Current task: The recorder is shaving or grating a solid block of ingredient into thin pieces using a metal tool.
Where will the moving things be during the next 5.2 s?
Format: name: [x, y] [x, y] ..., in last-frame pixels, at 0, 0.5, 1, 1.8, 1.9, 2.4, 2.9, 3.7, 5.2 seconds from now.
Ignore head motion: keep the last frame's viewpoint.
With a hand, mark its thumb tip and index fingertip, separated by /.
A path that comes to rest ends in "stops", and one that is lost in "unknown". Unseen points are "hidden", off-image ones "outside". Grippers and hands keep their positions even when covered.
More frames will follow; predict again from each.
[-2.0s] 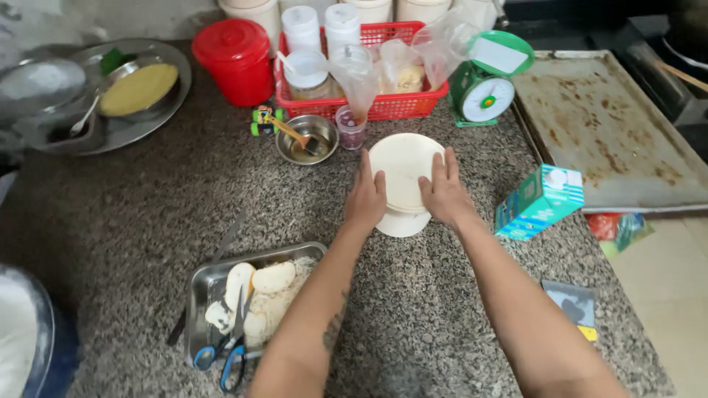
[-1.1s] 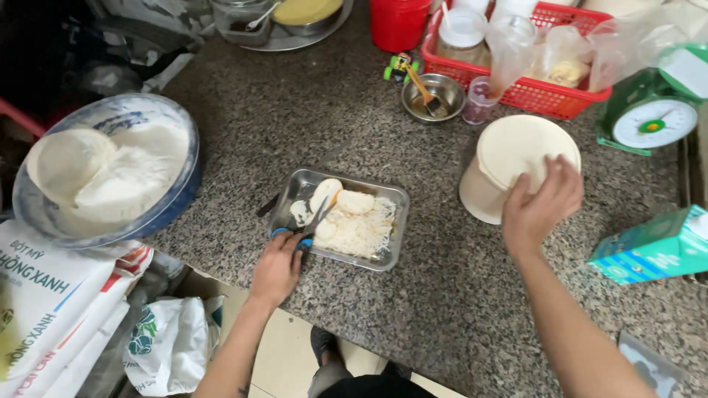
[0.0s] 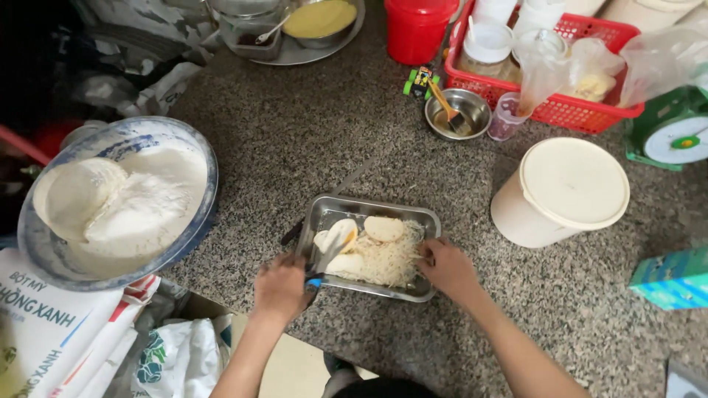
blue and black scissors: [317, 271] [354, 257] [370, 239] [376, 273] [376, 272] [380, 277] [384, 280] stops
small white cheese piece: hidden [412, 238] [386, 243] [400, 235] [398, 237] [400, 246] [402, 246] stops
left hand: [309, 294]/[299, 261] [358, 280]/[346, 259] [382, 257]/[371, 238] [383, 293]/[371, 267] [383, 293]/[371, 268] [385, 302]/[380, 290] [386, 304]/[382, 299] [390, 306]/[384, 301] [390, 306]/[385, 295]
right hand: [421, 263]/[425, 253] [412, 244]/[408, 238] [390, 249]/[384, 236] [404, 230]/[400, 232] [402, 234]/[398, 235] [400, 242]/[395, 245] [405, 242]/[399, 245] [403, 245]/[399, 248] [410, 240]/[406, 243]

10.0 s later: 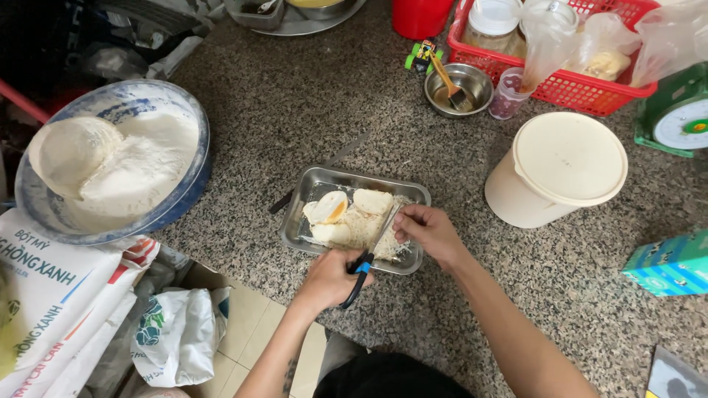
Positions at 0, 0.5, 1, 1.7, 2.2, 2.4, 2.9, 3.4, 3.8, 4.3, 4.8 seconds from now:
blue and black scissors: [370, 253] [371, 254] [371, 252] [372, 253] [366, 249] [369, 252] [373, 255] [359, 251] [306, 239] [280, 250] [281, 249]
large white cheese slice: [331, 232] [331, 232] [331, 232] [331, 232] [331, 232] [331, 232] [331, 232] [331, 232] [331, 232] [321, 233] [350, 223]
left hand: [370, 280]/[365, 261] [370, 279]/[369, 276] [371, 277]/[372, 273] [372, 280]/[371, 279] [367, 273]/[366, 274] [370, 278]/[369, 264] [371, 281]/[369, 284] [361, 275]/[363, 272] [313, 259]/[312, 248] [283, 271]/[284, 259] [283, 267]/[288, 262]
right hand: [399, 218]/[394, 220] [400, 216]/[395, 220] [402, 217]/[396, 220] [401, 215]/[397, 218] [403, 215]/[398, 217] [403, 214]/[398, 216] [403, 216]/[399, 218] [403, 218]/[400, 225] [405, 217]/[405, 215] [339, 237]/[341, 230] [357, 221]/[364, 215]

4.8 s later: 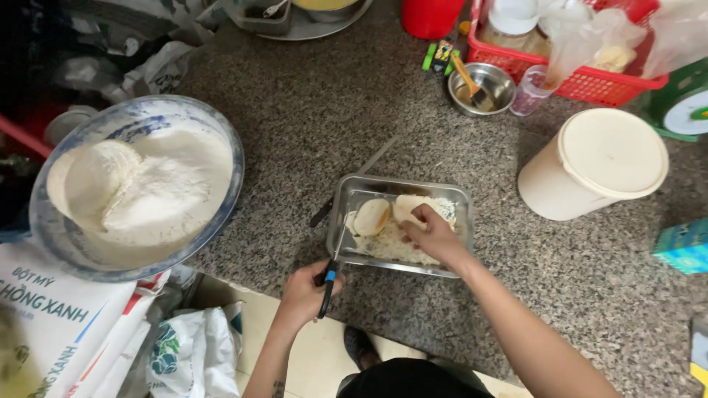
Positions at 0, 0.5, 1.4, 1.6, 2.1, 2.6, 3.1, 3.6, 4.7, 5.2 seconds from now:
blue and black scissors: [334, 261] [398, 263] [428, 267] [428, 267] [433, 267] [431, 264] [432, 262] [431, 262] [429, 261] [436, 261]
large white cheese slice: [407, 230] [447, 228] [469, 233] [470, 244] [473, 246] [470, 249] [466, 251] [474, 243] stops
left hand: [341, 280]/[341, 273] [405, 284]/[401, 269] [435, 294]/[425, 281] [436, 295]/[430, 282] [440, 294]/[432, 279] [439, 292]/[430, 274] [439, 289]/[432, 277] [438, 292]/[428, 264] [437, 288]/[426, 276] [442, 289]/[436, 271]
right hand: [403, 226]/[407, 219] [436, 230]/[441, 230] [457, 234]/[449, 221] [450, 232]/[442, 229] [449, 231]/[438, 229] [445, 235]/[435, 236] [442, 239]/[435, 245] [450, 230]/[444, 233] [455, 225]/[448, 227] [452, 230]/[444, 233]

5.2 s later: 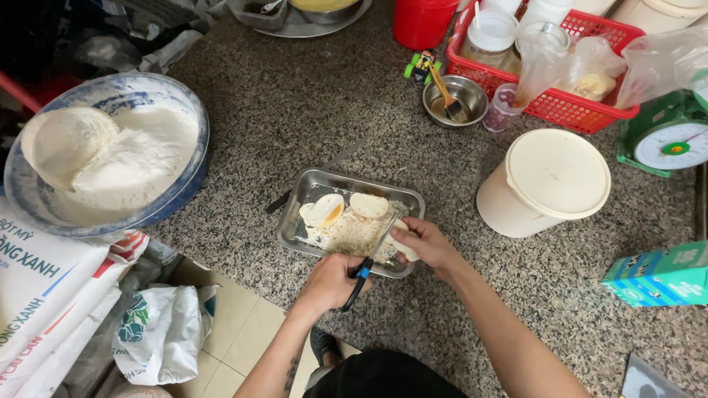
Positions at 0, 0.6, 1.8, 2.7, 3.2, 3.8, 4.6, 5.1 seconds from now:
left hand: [368, 286]/[370, 269] [372, 282]/[370, 269] [369, 285]/[371, 266] [373, 276]/[368, 272] [371, 281]/[368, 252] [373, 280]/[367, 267] [375, 273]/[371, 263] [371, 280]/[369, 252]

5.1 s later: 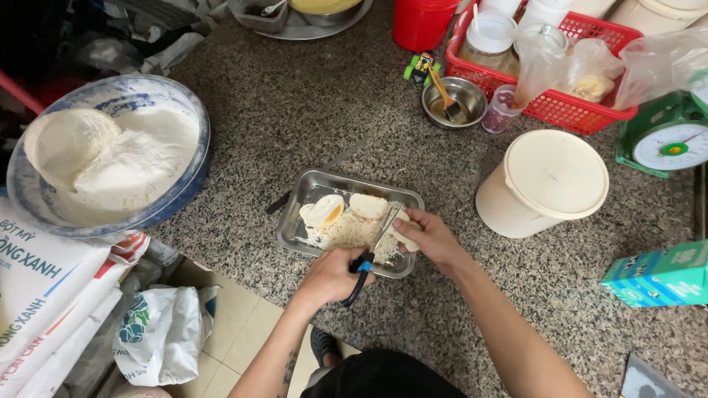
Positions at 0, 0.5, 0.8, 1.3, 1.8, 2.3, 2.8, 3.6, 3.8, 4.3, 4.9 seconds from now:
blue and black scissors: [371, 252] [370, 254] [372, 251] [375, 247] [344, 249] [336, 267] [327, 248] [357, 258] [358, 260] [366, 260] [360, 256]
rectangular steel tray of cheese: [351, 223] [351, 223] [351, 223] [351, 223] [352, 221] [362, 229] [366, 235] stops
large white cheese slice: [404, 231] [404, 234] [401, 238] [397, 240] [397, 264] [423, 268] [409, 229] [384, 233] [389, 235] [390, 243] [386, 240]
left hand: [371, 280]/[369, 252] [371, 282]/[369, 269] [373, 277]/[369, 268] [376, 272]/[373, 267] [351, 273]/[343, 254] [346, 289]/[333, 269] [336, 270]/[326, 255] [359, 284]/[357, 260] [361, 286]/[358, 265] [369, 288]/[366, 271] [364, 282]/[361, 263]
right hand: [396, 223]/[391, 223] [396, 225]/[391, 227] [390, 231]/[385, 230] [386, 231]/[383, 236] [390, 261]/[387, 258] [415, 270]/[415, 262] [403, 222]/[399, 222] [377, 225]/[371, 225] [380, 227]/[375, 225] [380, 236]/[376, 240] [379, 236]/[376, 238]

